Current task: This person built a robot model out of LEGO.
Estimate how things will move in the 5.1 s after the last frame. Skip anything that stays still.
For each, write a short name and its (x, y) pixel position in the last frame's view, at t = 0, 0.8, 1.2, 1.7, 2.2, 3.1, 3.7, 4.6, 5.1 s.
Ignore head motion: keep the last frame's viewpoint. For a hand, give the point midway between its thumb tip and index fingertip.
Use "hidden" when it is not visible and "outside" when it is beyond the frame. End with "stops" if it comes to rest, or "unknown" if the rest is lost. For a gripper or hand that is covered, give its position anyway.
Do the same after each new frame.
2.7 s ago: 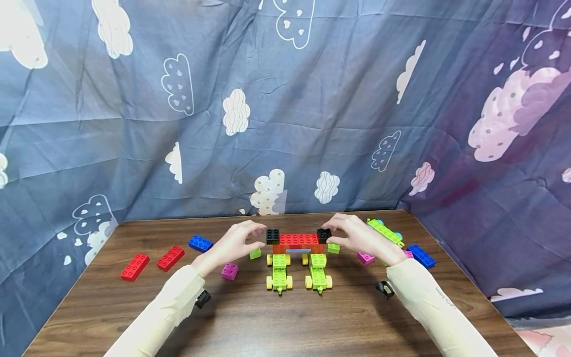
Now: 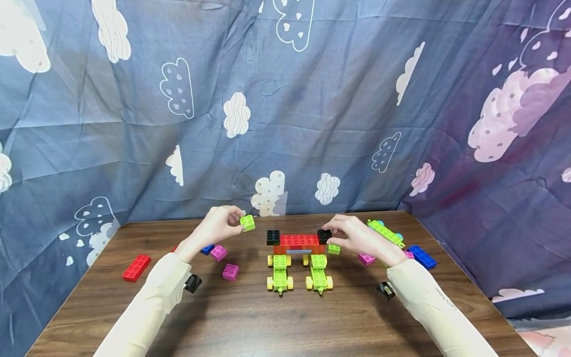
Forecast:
small lime green square brick: (248, 223) (282, 222) (289, 228) (291, 233) stops
left hand: (252, 223) (288, 223) (294, 228) (297, 233) (298, 236) (302, 235) stops

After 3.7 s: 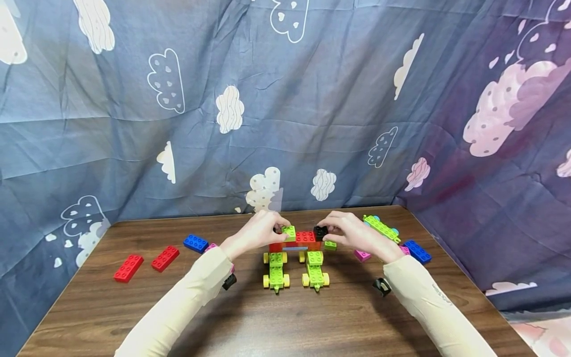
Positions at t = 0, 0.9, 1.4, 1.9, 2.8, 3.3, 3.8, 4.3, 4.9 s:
small lime green square brick: (330, 245) (330, 245) (330, 245) (330, 245) (330, 245) (330, 245) (330, 245) (340, 251) (342, 255)
right hand: (330, 232) (330, 232) (330, 232) (330, 232) (331, 231) (348, 235) (347, 245) (353, 252) (351, 256)

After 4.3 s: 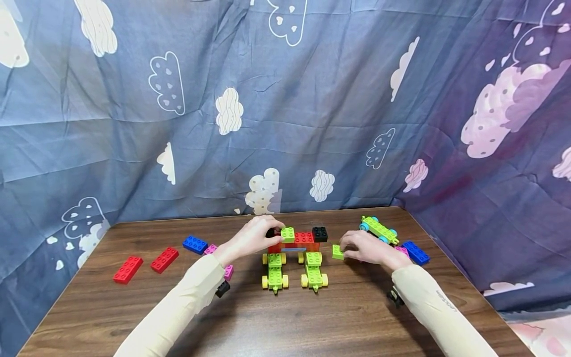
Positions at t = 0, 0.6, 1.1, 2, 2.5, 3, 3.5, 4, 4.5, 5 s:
small lime green square brick: (338, 252) (341, 256) (341, 253) (340, 229) (325, 225) (310, 226) (301, 231) stops
right hand: (351, 253) (349, 257) (350, 254) (350, 229) (334, 225) (318, 226) (309, 231) stops

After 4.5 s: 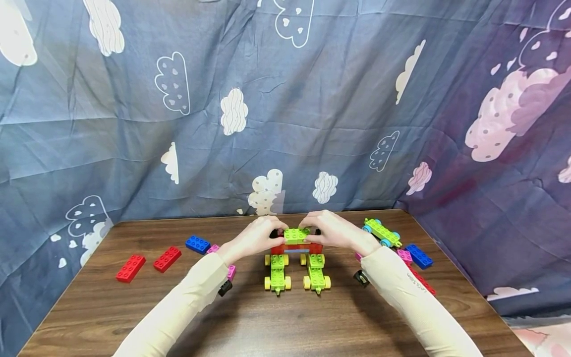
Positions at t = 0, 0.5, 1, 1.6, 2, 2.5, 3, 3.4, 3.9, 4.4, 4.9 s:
left hand: (295, 237) (296, 236) (296, 237) (296, 238) (296, 237) (296, 236) (297, 235) (290, 230) (247, 216) (212, 231) (206, 245)

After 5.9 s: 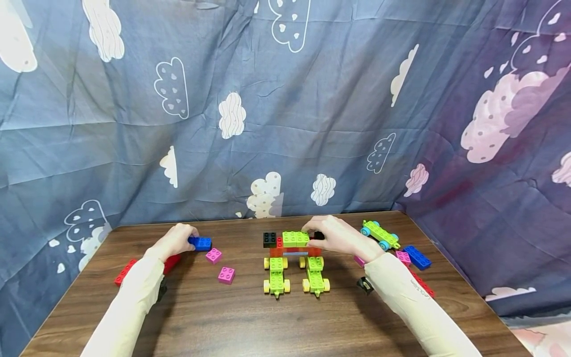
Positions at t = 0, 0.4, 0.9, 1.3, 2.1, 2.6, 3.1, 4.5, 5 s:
blue rectangular brick: (200, 243) (199, 231) (216, 221) (236, 220) (268, 223) (284, 227) (291, 231) (296, 232) (296, 233)
left hand: (204, 243) (205, 231) (222, 222) (241, 221) (273, 223) (289, 227) (296, 231) stops

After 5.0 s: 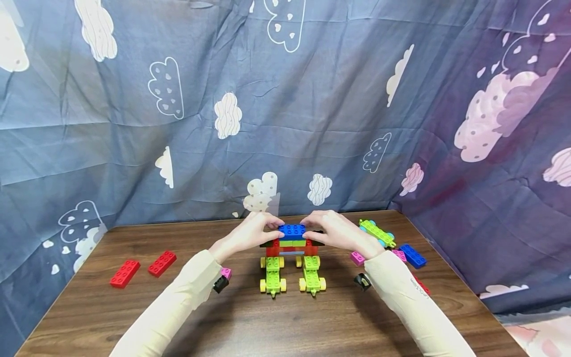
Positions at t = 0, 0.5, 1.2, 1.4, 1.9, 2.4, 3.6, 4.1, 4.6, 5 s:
right hand: (311, 233) (311, 233) (310, 233) (310, 233) (310, 234) (310, 234) (323, 226) (359, 222) (397, 228) (417, 242)

